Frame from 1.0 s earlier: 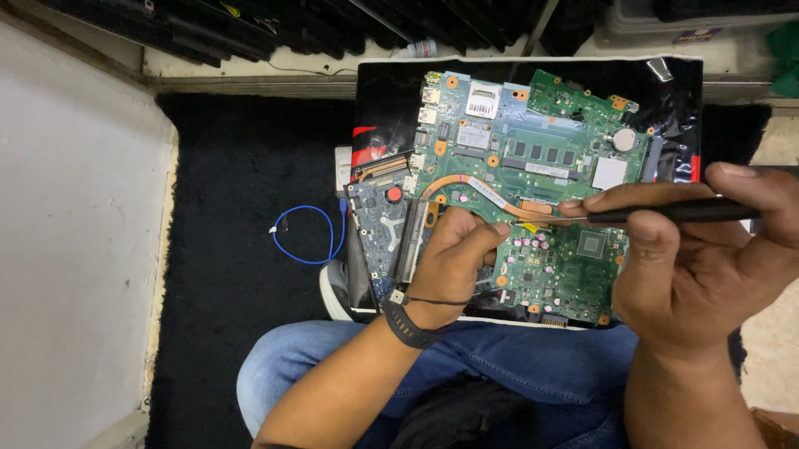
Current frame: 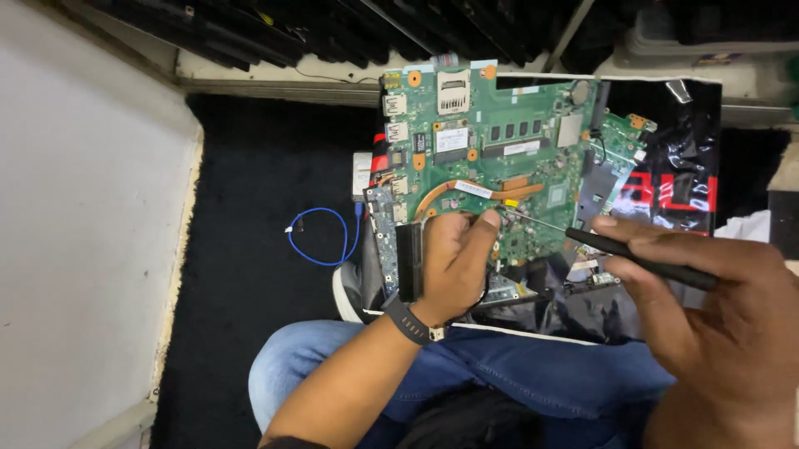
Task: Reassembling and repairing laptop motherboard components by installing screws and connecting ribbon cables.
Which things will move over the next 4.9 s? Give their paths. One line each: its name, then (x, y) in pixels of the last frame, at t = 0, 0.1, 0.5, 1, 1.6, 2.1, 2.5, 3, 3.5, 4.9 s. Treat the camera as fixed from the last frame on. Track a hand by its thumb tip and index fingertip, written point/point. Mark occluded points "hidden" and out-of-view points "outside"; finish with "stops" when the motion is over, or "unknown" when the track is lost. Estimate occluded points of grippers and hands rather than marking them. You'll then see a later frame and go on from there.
green laptop motherboard with copper heat pipe: (489, 171) (475, 165) (457, 161) (454, 163) (461, 168) (485, 179) (471, 167) (473, 168) (484, 176) (492, 178)
black-handled screwdriver: (597, 242) (587, 240) (566, 230) (556, 229) (560, 238) (592, 269) (556, 257) (549, 257) hidden (557, 222)
left hand: (495, 214)/(461, 259) (485, 208)/(452, 256) (468, 205)/(448, 254) (470, 206)/(456, 245) (485, 213)/(471, 254) (515, 214)/(517, 208) (502, 176)/(479, 191) (487, 201)/(477, 235) (493, 220)/(496, 194) (506, 217)/(448, 260)
right hand: (616, 268)/(641, 245) (599, 273)/(638, 241) (597, 237)/(608, 233) (569, 247)/(583, 241) (540, 258)/(566, 228) (572, 280)/(588, 249) (579, 266)/(582, 264) (556, 272)/(580, 258) (564, 288)/(558, 266) (591, 279)/(569, 227)

